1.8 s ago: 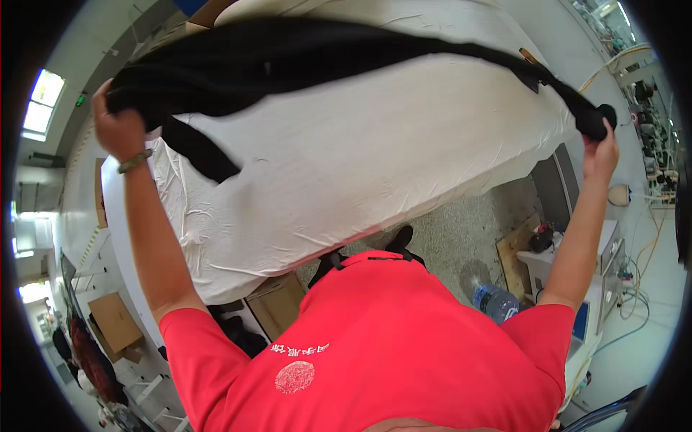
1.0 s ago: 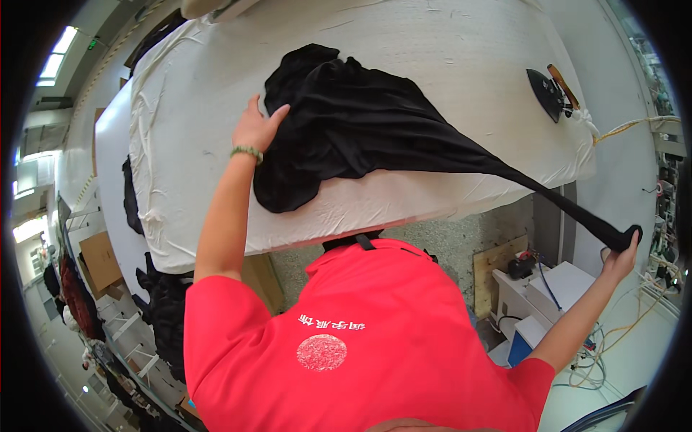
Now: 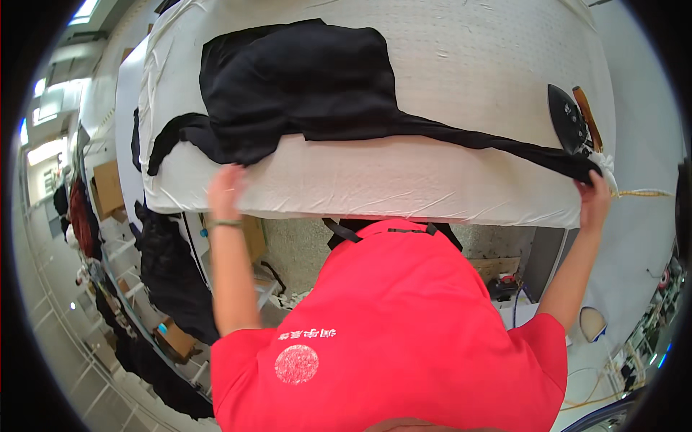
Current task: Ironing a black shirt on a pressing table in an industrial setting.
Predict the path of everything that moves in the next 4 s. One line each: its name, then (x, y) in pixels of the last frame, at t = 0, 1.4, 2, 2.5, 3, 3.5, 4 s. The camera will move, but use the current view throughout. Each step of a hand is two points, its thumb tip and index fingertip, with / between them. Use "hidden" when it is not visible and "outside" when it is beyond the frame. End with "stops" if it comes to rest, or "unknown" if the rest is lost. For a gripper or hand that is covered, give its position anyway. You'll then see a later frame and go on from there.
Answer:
black long-sleeved shirt: (308, 89) (285, 90) (279, 75) (265, 98) (283, 90) (287, 85) (323, 92)
left hand: (214, 180)/(217, 176) (323, 169)/(308, 157) (319, 165)/(303, 149) (334, 167)/(315, 160) (306, 161)/(284, 145) (307, 121)/(291, 112) (215, 129)/(211, 129)

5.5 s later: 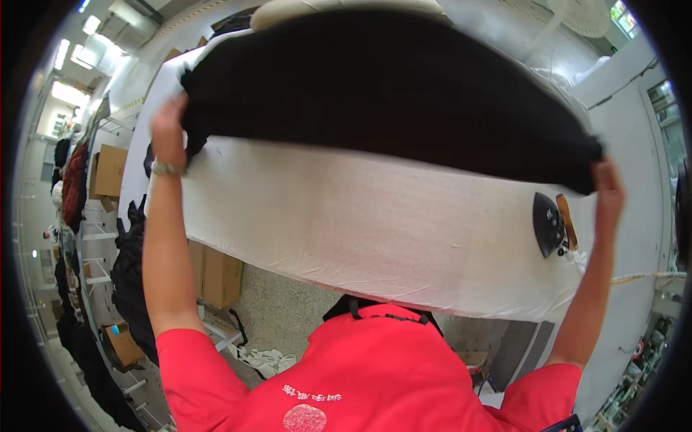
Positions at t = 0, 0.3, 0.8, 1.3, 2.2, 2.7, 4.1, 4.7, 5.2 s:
black long-sleeved shirt: (346, 92) (311, 185) (307, 184) (302, 178) (304, 188) (305, 179) (310, 159) stops
left hand: (183, 109)/(183, 100) (269, 232)/(267, 242) (262, 237)/(262, 241) (219, 182)/(223, 180) (264, 252)/(256, 250) (266, 254)/(257, 245) (360, 195)/(353, 194) (364, 191)/(357, 190) (366, 188)/(358, 187)
right hand: (598, 173)/(598, 159) (512, 265)/(514, 260) (506, 270)/(500, 272) (517, 266)/(519, 251) (501, 286)/(497, 285) (504, 281)/(501, 278) (509, 244)/(513, 246) (507, 237)/(512, 240) (506, 232)/(511, 239)

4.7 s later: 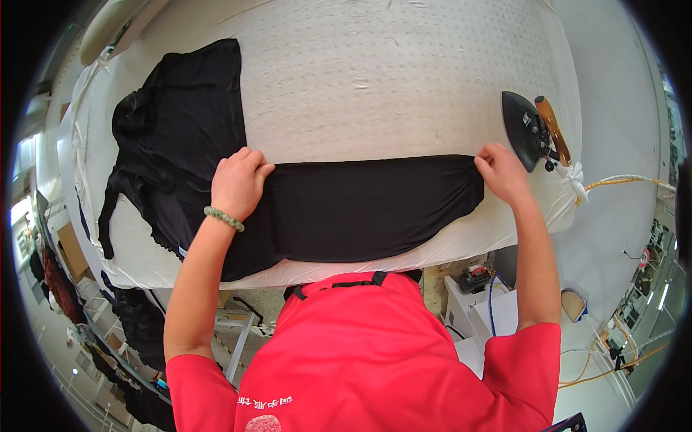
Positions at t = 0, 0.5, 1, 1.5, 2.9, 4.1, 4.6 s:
black long-sleeved shirt: (200, 153) (199, 150) (200, 151) (212, 174) (236, 197) (260, 207) (203, 177)
steam iron with wooden handle: (532, 131) (532, 131) (532, 131) (532, 131) (455, 133) (428, 142) (324, 155)
left hand: (269, 167)/(261, 170) (270, 161)/(262, 164) (272, 156)/(267, 155) (443, 194)/(450, 166) (441, 191)/(446, 173) (256, 165)/(251, 162) (258, 153)/(251, 151)
right hand: (478, 158)/(484, 160) (475, 151)/(483, 158) (475, 149)/(483, 154) (472, 149)/(478, 149) (483, 134)/(450, 107) (459, 148)/(427, 120) (337, 153)/(336, 130)

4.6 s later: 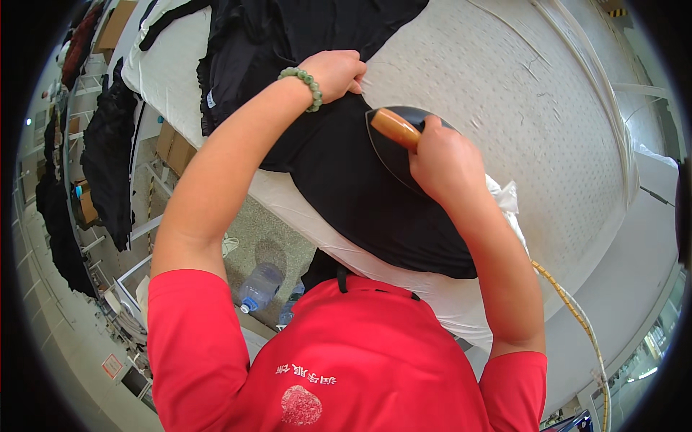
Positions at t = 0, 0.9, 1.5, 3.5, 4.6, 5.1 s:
black long-sleeved shirt: (297, 59) (290, 75) (297, 77) (330, 37) (317, 127) (305, 129)
steam iron with wooden handle: (409, 140) (350, 157) (394, 185) (524, 275) stops
left hand: (355, 88)/(352, 81) (229, 117)/(227, 122) (230, 130)/(230, 132) (255, 81)/(248, 88) (253, 174)/(239, 184) (245, 179)/(242, 185)
right hand: (419, 149)/(432, 133) (366, 177)/(379, 151) (408, 198)/(434, 180) (573, 273)/(574, 283) (491, 286)/(498, 289) (344, 136)/(340, 119)

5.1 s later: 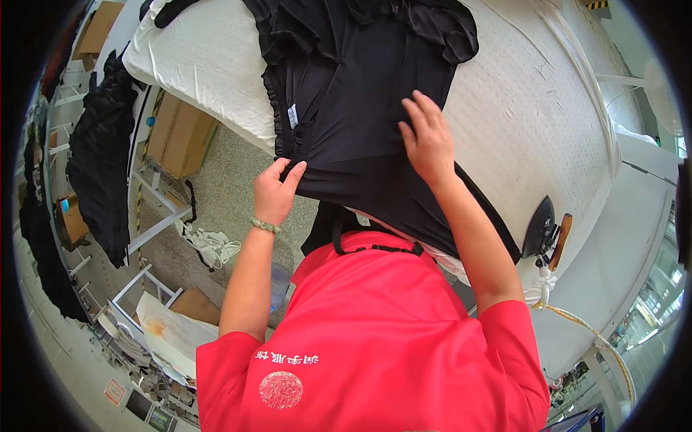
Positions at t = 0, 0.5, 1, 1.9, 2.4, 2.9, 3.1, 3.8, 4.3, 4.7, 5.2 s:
black long-sleeved shirt: (368, 113) (375, 109) (373, 107) (419, 114) (509, 6) (412, 87) (411, 89) (410, 110) (407, 107) (399, 101) (401, 104)
steam iron with wooden handle: (546, 231) (546, 231) (546, 231) (546, 231) (546, 231) (546, 231) (546, 231) (546, 231) (538, 223) (427, 158) (440, 160)
left hand: (304, 163)/(295, 171) (302, 162)/(293, 170) (303, 161)/(291, 167) outside outside (345, 118)/(323, 123) (348, 122)/(324, 128) (338, 140)/(321, 142) (336, 142)/(321, 143) (332, 145)/(321, 151) (324, 158)/(319, 152)
right hand: (416, 120)/(416, 105) (431, 124)/(440, 126) (478, 177)/(493, 171) (552, 321)/(551, 308) (610, 242)/(608, 239) (518, 268)/(517, 272) (507, 266)/(507, 270) (543, 251)/(559, 250) (545, 217)/(548, 221) (438, 174)/(448, 151) (445, 173)/(463, 160)

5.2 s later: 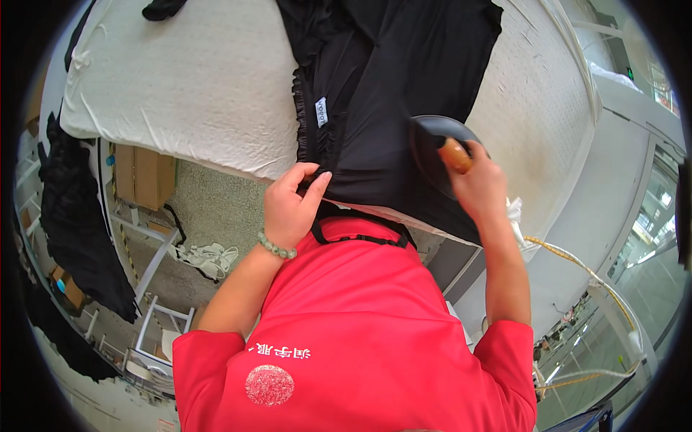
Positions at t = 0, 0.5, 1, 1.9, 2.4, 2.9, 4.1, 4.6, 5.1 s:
black long-sleeved shirt: (389, 92) (397, 98) (399, 87) (403, 59) (413, 62) (392, 56) (442, 147) (442, 119) hidden
steam iron with wooden handle: (446, 154) (448, 165) (413, 159) (542, 166) (524, 155) (535, 182) (556, 193) stops
left hand: (325, 177)/(317, 170) (314, 194)/(310, 172) (309, 198)/(309, 176) (452, 38)/(444, 22) (462, 35)/(441, 27) (363, 139)/(353, 136) (445, 269)/(470, 251) (393, 262)/(414, 248) unknown
right hand: (450, 164)/(464, 146) (447, 171)/(465, 157) (428, 175)/(441, 156) (552, 158)/(550, 167) (522, 154)/(529, 148) (538, 177)/(540, 179) (432, 66)/(441, 51) (606, 186)/(612, 179) (601, 212)/(607, 203)

